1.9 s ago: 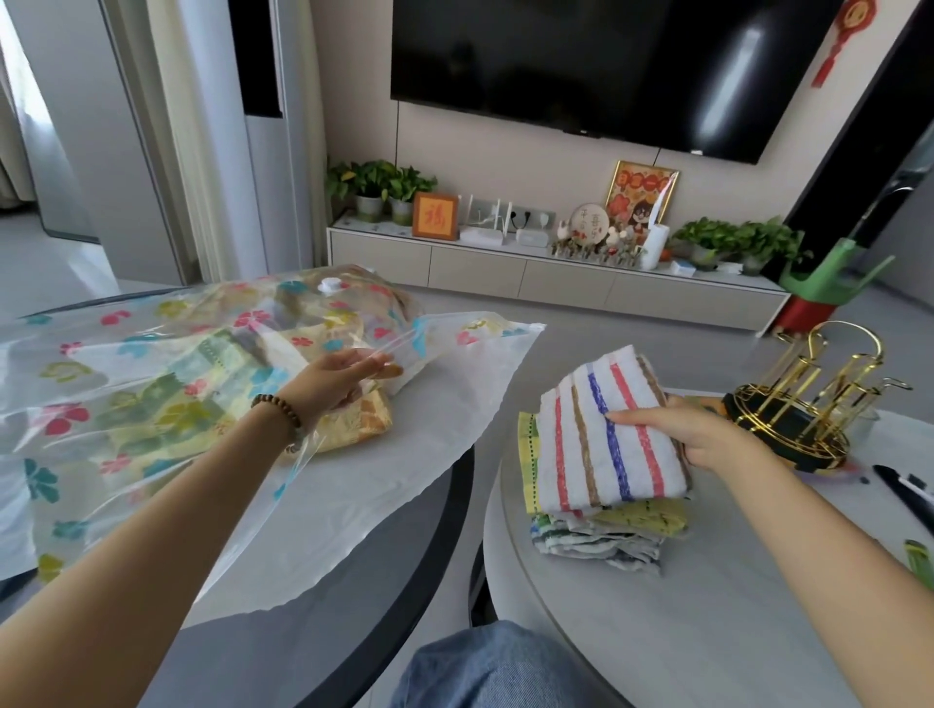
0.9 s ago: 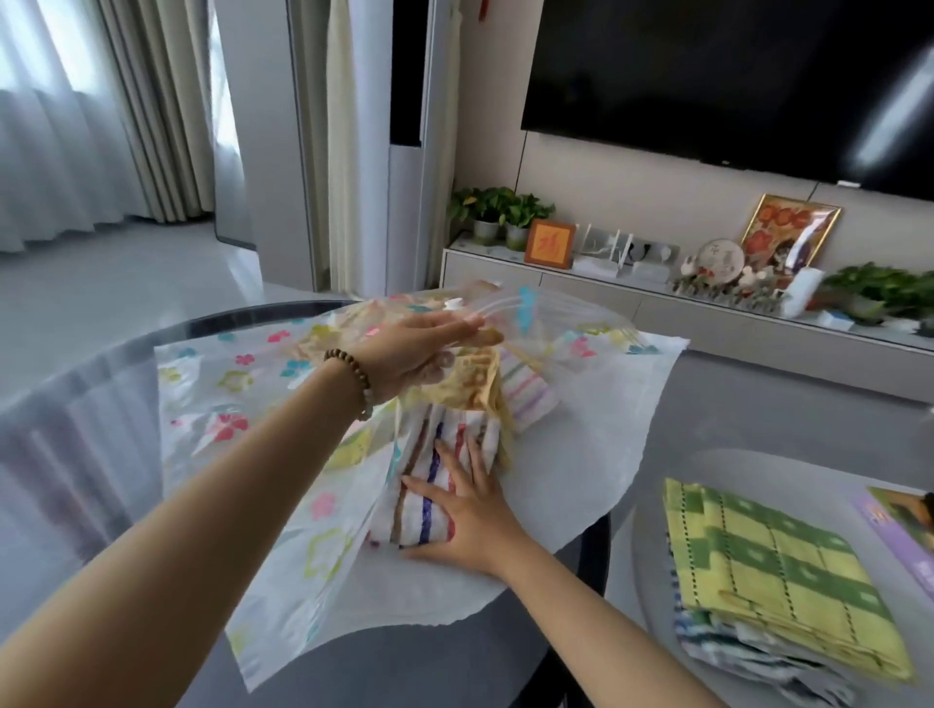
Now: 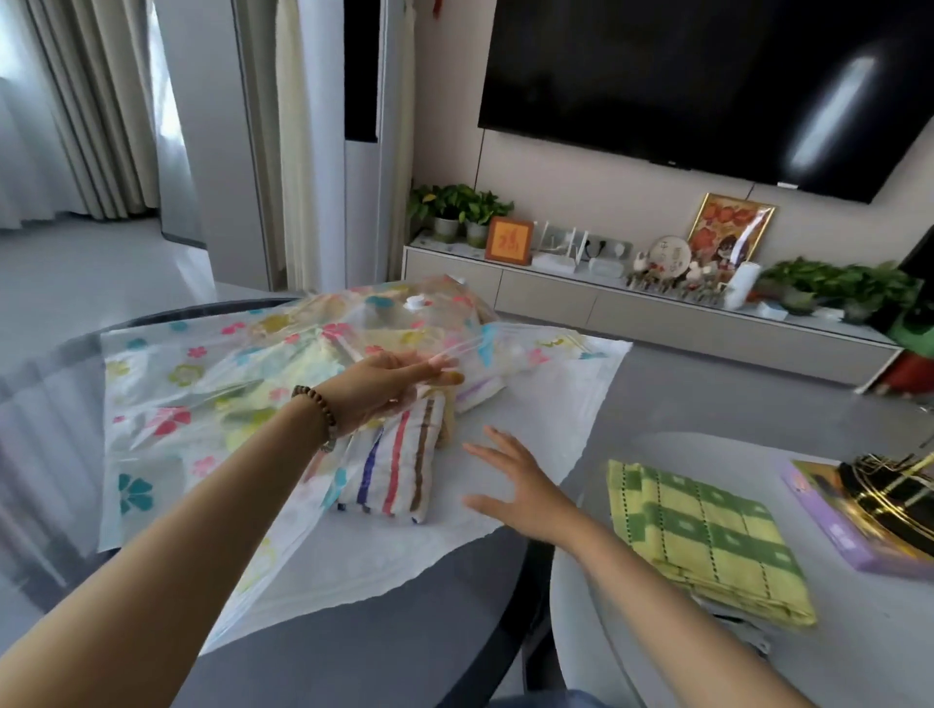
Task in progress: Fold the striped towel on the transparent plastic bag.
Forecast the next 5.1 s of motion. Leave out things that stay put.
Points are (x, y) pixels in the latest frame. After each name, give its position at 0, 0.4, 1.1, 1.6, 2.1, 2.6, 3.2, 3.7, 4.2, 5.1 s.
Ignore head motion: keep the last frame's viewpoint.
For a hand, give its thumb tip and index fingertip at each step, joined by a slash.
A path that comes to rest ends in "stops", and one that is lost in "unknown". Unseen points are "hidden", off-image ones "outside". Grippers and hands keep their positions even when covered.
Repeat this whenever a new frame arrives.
transparent flower-print plastic bag: (336, 416) (350, 427) (359, 428) (349, 407) (365, 400) (355, 401) (376, 425) (385, 426) (374, 422) (366, 409)
yellow and green patterned towel: (705, 537) (707, 543) (724, 534) (512, 417) (506, 408) (514, 393) (559, 404) stops
white towel with red, blue and brown stripes: hidden hidden hidden (726, 550) (726, 550) (726, 550) (724, 556) (726, 556) (661, 508) (462, 409)
left hand: (442, 361)/(457, 372) (458, 377)/(476, 383) (462, 366)/(476, 371) (445, 297)/(459, 304) (431, 307)/(451, 314) (437, 327)/(454, 338) (463, 361)/(476, 370) (471, 367)/(482, 377) (458, 334)/(473, 339) (449, 338)/(466, 347)
right hand: (459, 496)/(463, 438) (695, 514)/(723, 484) (735, 488)/(746, 478) (547, 388)/(544, 386) (450, 438)/(456, 410) (491, 423)/(487, 401) (688, 540)/(693, 486) (684, 536)/(683, 511) (660, 461)/(632, 441) (418, 416)/(424, 387)

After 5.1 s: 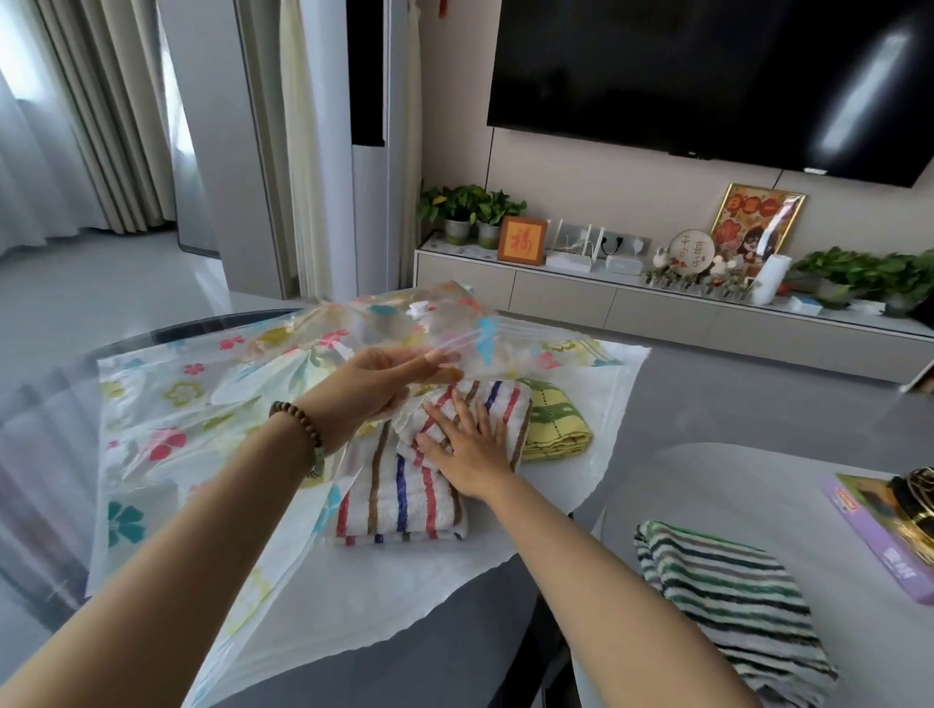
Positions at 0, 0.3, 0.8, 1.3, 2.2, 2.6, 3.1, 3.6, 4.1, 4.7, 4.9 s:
transparent flower-print plastic bag: (350, 438) (346, 449) (375, 457) (379, 460) (368, 412) (376, 404) (368, 441) (375, 458) (362, 468) (351, 457) (347, 450)
green and black striped towel: (733, 606) (733, 606) (728, 609) (755, 614) (505, 400) (501, 381) (507, 408) stops
blue and gray striped towel: hidden hidden (740, 582) (740, 582) (740, 582) (740, 582) (740, 582) (754, 657) (700, 598) (372, 488) (355, 484)
left hand: (441, 356)/(462, 365) (448, 377)/(467, 388) (459, 388)/(474, 395) (455, 371)/(470, 372) (437, 289)/(462, 296) (423, 283)/(450, 290) (454, 345)/(474, 350) (460, 373)/(477, 378) (439, 362)/(459, 366) (396, 344)/(426, 358) (392, 340)/(424, 359)
right hand: (418, 434)/(425, 401) (561, 494)/(553, 480) (691, 586)/(689, 538) (728, 574)/(714, 555) (464, 438)/(469, 390) (449, 378)/(469, 366) (618, 498)/(621, 454) (685, 612)/(703, 583) (646, 515)/(630, 494) (390, 523)/(406, 438) (370, 566)/(366, 470)

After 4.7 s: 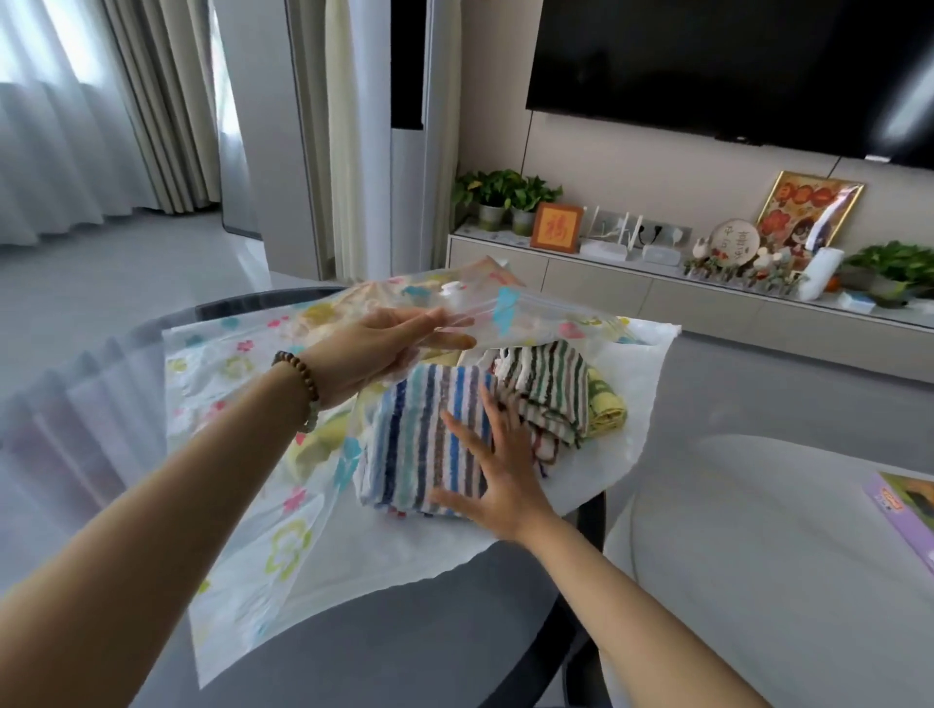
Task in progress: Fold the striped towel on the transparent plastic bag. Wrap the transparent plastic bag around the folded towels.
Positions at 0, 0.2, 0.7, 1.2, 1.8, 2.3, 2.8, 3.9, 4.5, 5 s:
transparent flower-print plastic bag: (401, 416) (398, 409) (384, 385) (348, 386) (340, 383) (344, 392) (349, 387) (383, 409) stops
white towel with red, blue and brown stripes: (537, 438) (537, 438) (537, 438) (371, 416) (315, 477) stops
blue and gray striped towel: (428, 438) (408, 438) (348, 402) (278, 392) stops
left hand: (446, 312)/(472, 328) (443, 309)/(470, 329) (390, 325)/(412, 352) (318, 300)/(334, 338) (373, 381)/(397, 393) (404, 472)/(426, 461) (417, 411)/(406, 435) (650, 564)/(660, 607) (653, 562)/(660, 600) (654, 559)/(655, 608)
right hand: (429, 484)/(445, 407) (409, 523)/(407, 436) (301, 438)/(330, 382) (379, 482)/(367, 431) (455, 463)/(456, 445) (595, 321)/(593, 330) (622, 437)/(652, 436) (656, 536)/(651, 560) (653, 540)/(633, 559) (652, 555)/(625, 573)

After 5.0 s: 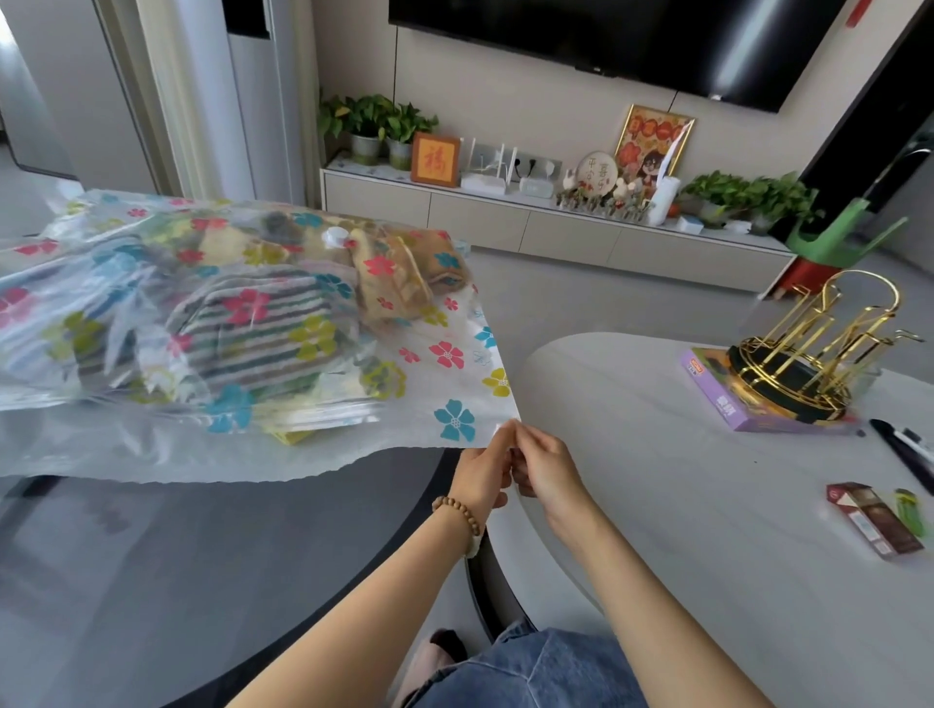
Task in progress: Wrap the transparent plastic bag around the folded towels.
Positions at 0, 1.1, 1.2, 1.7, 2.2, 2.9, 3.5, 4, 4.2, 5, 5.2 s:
transparent flower-print plastic bag: (233, 318) (231, 330) (235, 333) (233, 335) (228, 336) (235, 337) (223, 344) (208, 352) (191, 349) (158, 355) (153, 355)
left hand: (511, 423)/(513, 460) (438, 433)/(430, 476) (432, 434)/(421, 477) (361, 421)/(381, 459) (278, 427)/(293, 438) (360, 432)/(354, 464) (219, 435)/(223, 489) (64, 448)/(40, 491) (53, 448)/(52, 496) outside outside
right hand: (511, 422)/(490, 440) (476, 430)/(475, 453) (486, 429)/(491, 457) (406, 429)/(396, 456) (378, 430)/(379, 425) (389, 429)/(387, 426) (230, 437)/(221, 454) (251, 444)/(260, 479) (93, 452)/(91, 490) (65, 455)/(64, 497) (62, 456)/(61, 499)

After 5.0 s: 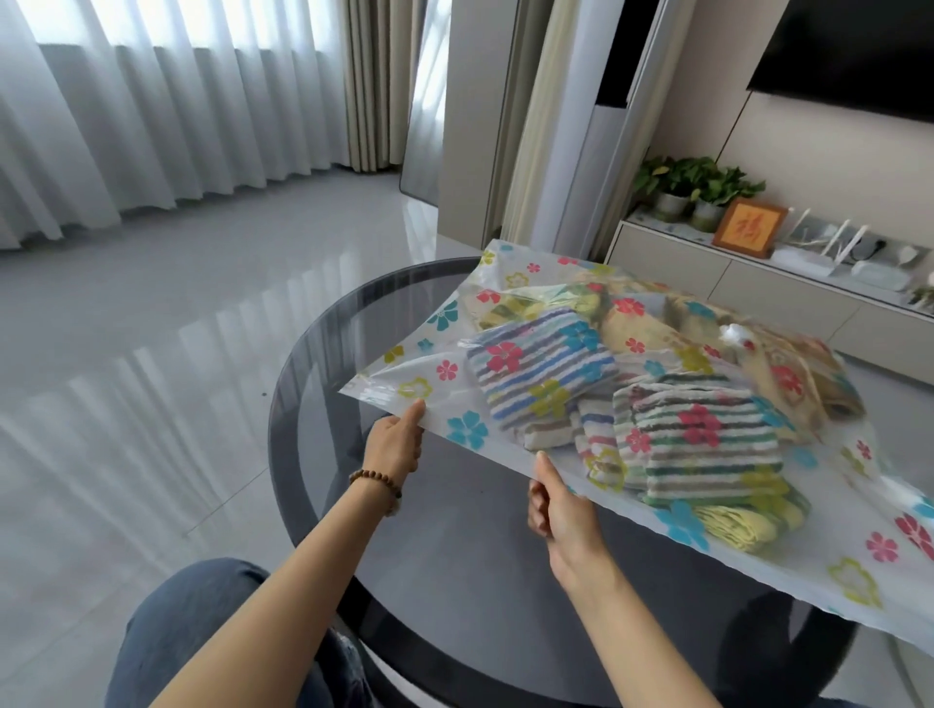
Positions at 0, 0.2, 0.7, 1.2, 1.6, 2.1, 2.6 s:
transparent flower-print plastic bag: (620, 401) (616, 400) (611, 400) (574, 394) (550, 392) (550, 407) (550, 421)
left hand: (421, 400)/(420, 428) (396, 390)/(404, 414) (399, 392)/(405, 409) (332, 388)/(339, 400) (320, 406)/(331, 431) (316, 428)/(331, 445) (332, 414)/(328, 508)
right hand: (536, 453)/(538, 487) (534, 453)/(535, 487) (525, 458)/(530, 495) (481, 435)/(491, 467) (451, 434)/(453, 467) (340, 436)/(340, 422) (351, 484)/(345, 520)

